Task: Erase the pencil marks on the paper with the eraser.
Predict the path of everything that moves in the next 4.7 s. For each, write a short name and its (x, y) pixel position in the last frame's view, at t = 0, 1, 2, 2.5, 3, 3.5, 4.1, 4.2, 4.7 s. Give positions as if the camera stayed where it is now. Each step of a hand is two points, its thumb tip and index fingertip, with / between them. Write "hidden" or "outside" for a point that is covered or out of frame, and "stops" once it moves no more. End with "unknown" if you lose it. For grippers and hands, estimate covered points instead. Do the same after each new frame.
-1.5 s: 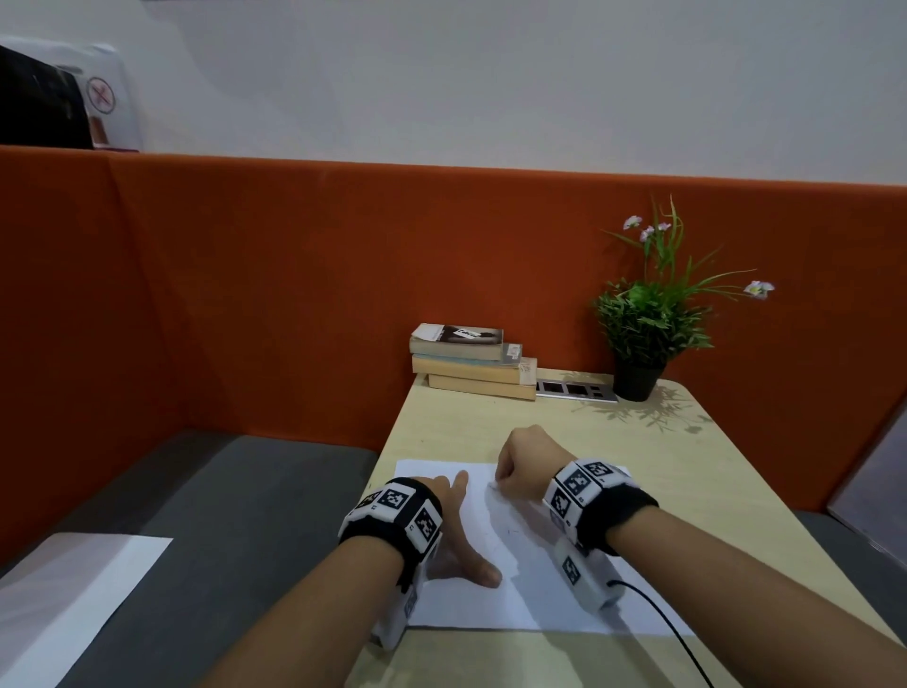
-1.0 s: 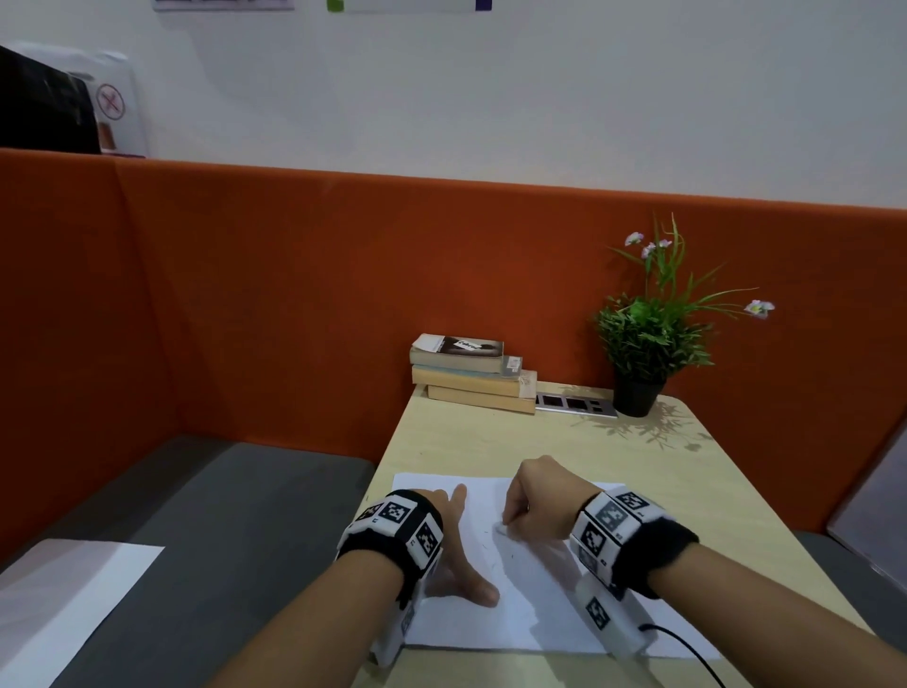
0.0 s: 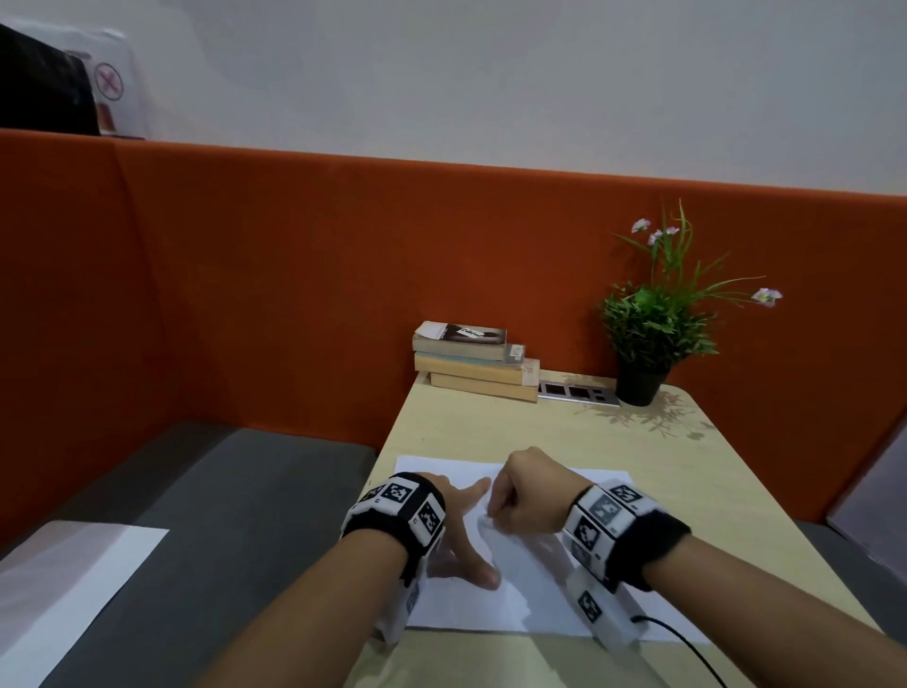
small white eraser: (489, 521) (513, 579) (493, 551) hidden hidden hidden hidden (488, 528) (513, 556)
left hand: (502, 584)/(491, 475) (500, 584)/(488, 470) (497, 594)/(489, 469) (499, 597)/(491, 505) (499, 595)/(486, 471) stops
right hand: (501, 516)/(493, 521) (529, 573)/(513, 573) (504, 542)/(496, 547) (495, 515)/(485, 520) (504, 496)/(496, 505) (497, 491)/(493, 495) (502, 492)/(500, 499) (499, 520)/(499, 525) (522, 549)/(522, 552)

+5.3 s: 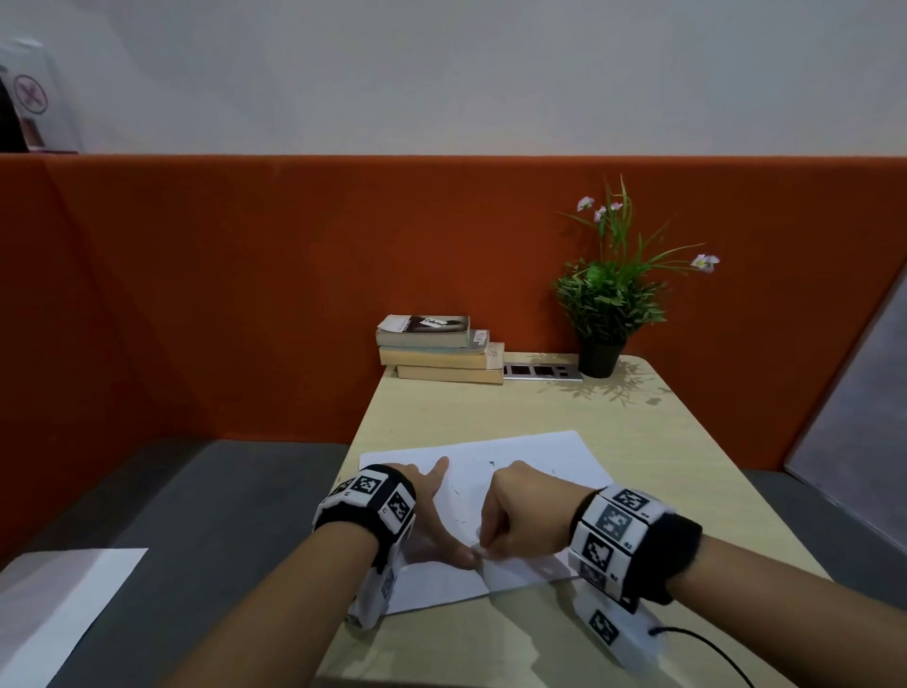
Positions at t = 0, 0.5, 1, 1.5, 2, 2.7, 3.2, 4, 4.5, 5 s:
white paper sheet with pencil marks: (485, 521) (485, 521) (483, 516) (485, 514) (485, 514) (485, 514) (485, 514) (485, 514) (485, 521) (498, 508)
small white eraser: (479, 552) (473, 541) (478, 539) hidden hidden (458, 522) (478, 522) (486, 519) (498, 519) (510, 519)
left hand: (477, 560)/(447, 452) (479, 560)/(446, 450) (491, 558)/(440, 452) (491, 557)/(441, 450) (485, 561)/(444, 480) (487, 559)/(441, 452) (487, 560)/(441, 451) (489, 556)/(439, 451) (461, 512)/(411, 513) (486, 566)/(484, 488)
right hand: (485, 544)/(486, 545) (480, 537)/(480, 535) (486, 536)/(484, 535) (456, 482)/(461, 484) (449, 485)/(449, 489) (462, 517)/(468, 519) (483, 518)/(486, 520) (494, 515)/(492, 518) (541, 513)/(533, 516) (526, 510)/(515, 510)

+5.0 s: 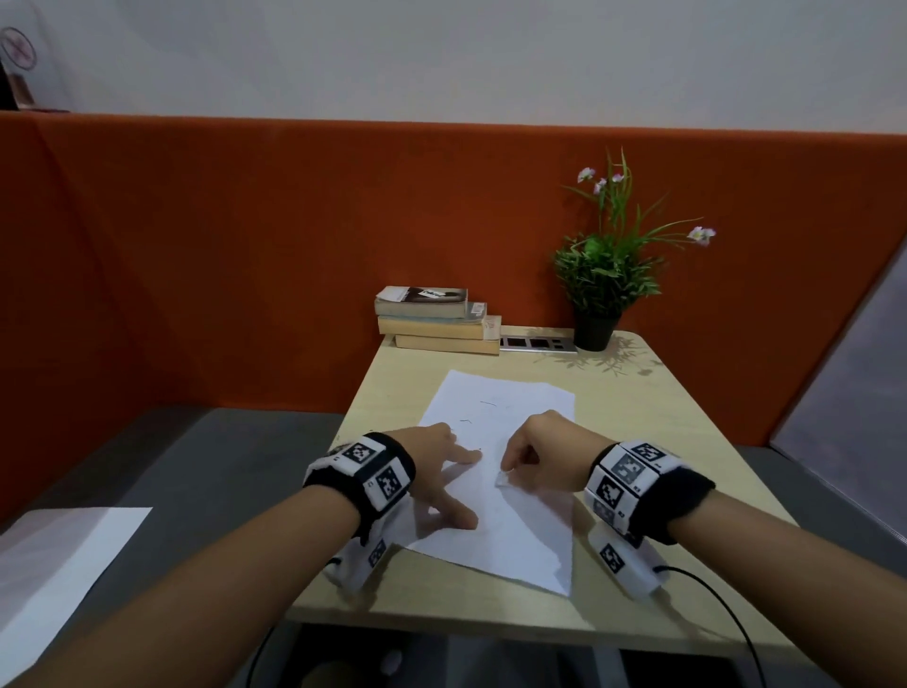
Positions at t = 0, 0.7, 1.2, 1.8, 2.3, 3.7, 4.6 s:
white paper sheet with pencil marks: (490, 468) (472, 469) stops
small white eraser: (502, 478) (519, 481) (526, 501) (517, 473) (513, 465) (527, 475) (511, 499)
left hand: (477, 519)/(477, 450) (510, 514)/(510, 445) (514, 529)/(510, 443) (514, 524)/(512, 441) (517, 523)/(514, 440) (521, 523)/(509, 439) (525, 523)/(511, 439)
right hand: (517, 470)/(506, 470) (533, 474)/(525, 478) (537, 500)/(534, 500) (527, 468)/(526, 476) (524, 464)/(519, 471) (537, 469)/(536, 474) (518, 498)/(520, 502)

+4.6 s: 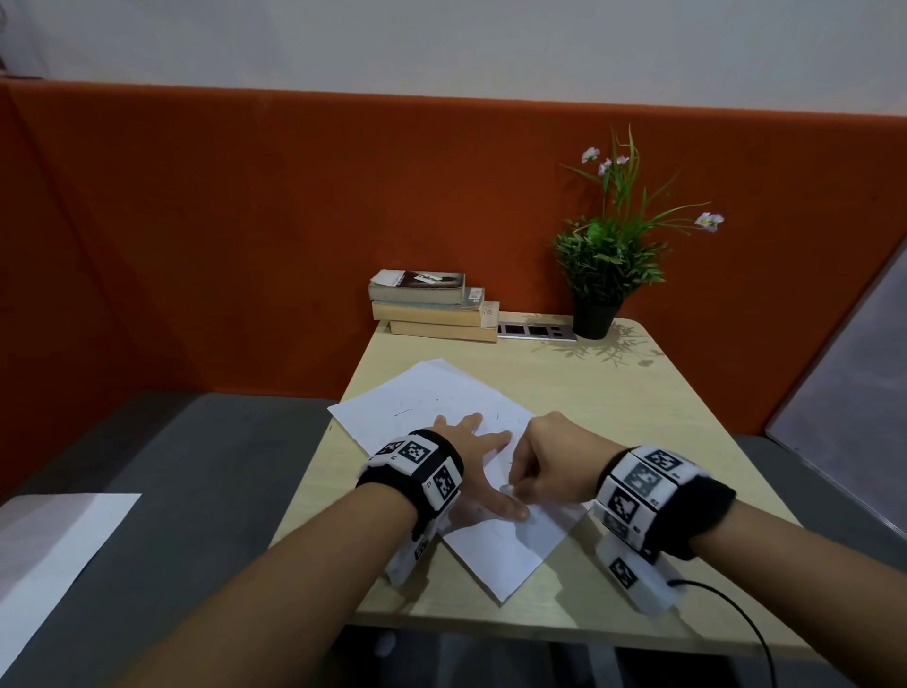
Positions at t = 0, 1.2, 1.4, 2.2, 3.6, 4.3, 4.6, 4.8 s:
small white eraser: (509, 491) hidden hidden (520, 505) (526, 502) (532, 476) (536, 502) (537, 487)
left hand: (523, 516)/(509, 429) (515, 527)/(518, 438) (515, 530)/(518, 440) (515, 529)/(514, 433) (516, 527)/(513, 431) (515, 526)/(510, 430) (516, 528)/(511, 431) (533, 538)/(502, 465)
right hand: (516, 490)/(517, 494) (528, 473)/(516, 480) (523, 497)/(513, 505) (538, 504)/(536, 513) (539, 500)/(548, 509) (546, 470)/(547, 479) (543, 497)/(553, 505) (547, 518)/(532, 525)

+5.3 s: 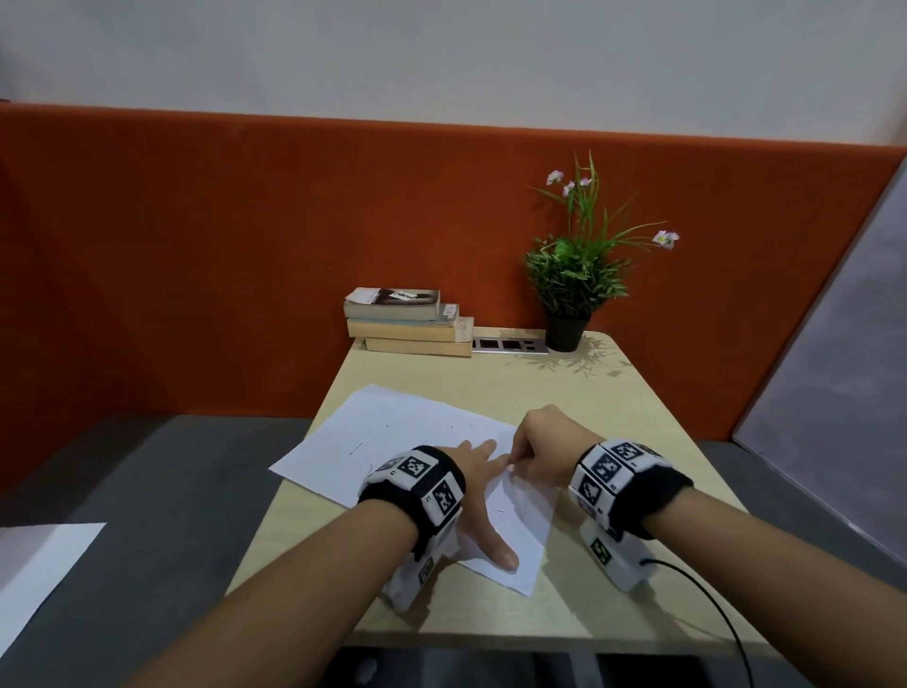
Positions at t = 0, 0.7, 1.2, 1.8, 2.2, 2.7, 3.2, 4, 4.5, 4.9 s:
small white eraser: (510, 467) (513, 509) (515, 495) (514, 512) (513, 493) (511, 470) (510, 451) (520, 506) (513, 492) (517, 475)
left hand: (505, 558)/(515, 448) (523, 552)/(510, 451) (523, 551)/(510, 448) (523, 550)/(501, 442) stops
right hand: (519, 464)/(514, 468) (521, 505)/(522, 504) (527, 488)/(528, 494) (520, 507)/(526, 516) (522, 458)/(520, 468) (515, 452)/(510, 457) (520, 446)/(522, 453) (532, 500)/(534, 507) (521, 486)/(532, 496) (532, 470)/(539, 480)

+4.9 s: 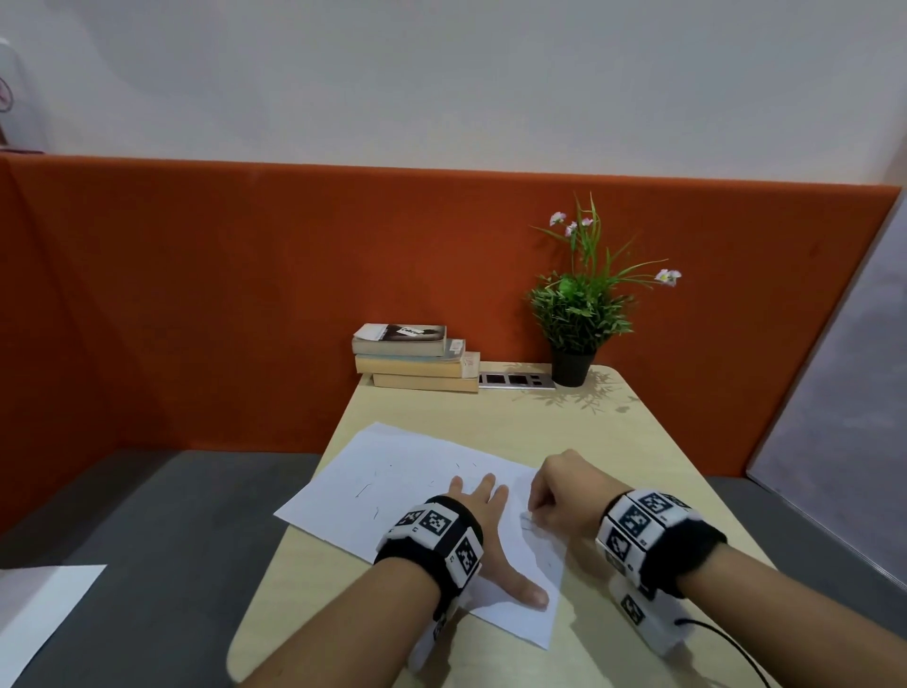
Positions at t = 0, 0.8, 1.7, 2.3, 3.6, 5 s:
white paper sheet with pencil marks: (431, 521) (431, 521) (436, 521) (435, 521) (454, 529) (455, 544)
small white eraser: (527, 518) (523, 569) (501, 581) (499, 528) hidden (507, 565)
left hand: (533, 598)/(505, 483) (532, 596)/(506, 480) (501, 619)/(504, 495) (500, 619)/(512, 496) (514, 572)/(496, 501) (504, 592)/(477, 471)
right hand: (542, 512)/(550, 523) (538, 569)/(542, 573) (515, 576)/(512, 580) (524, 526)/(520, 541) (526, 547)/(533, 559) (522, 560)/(517, 565)

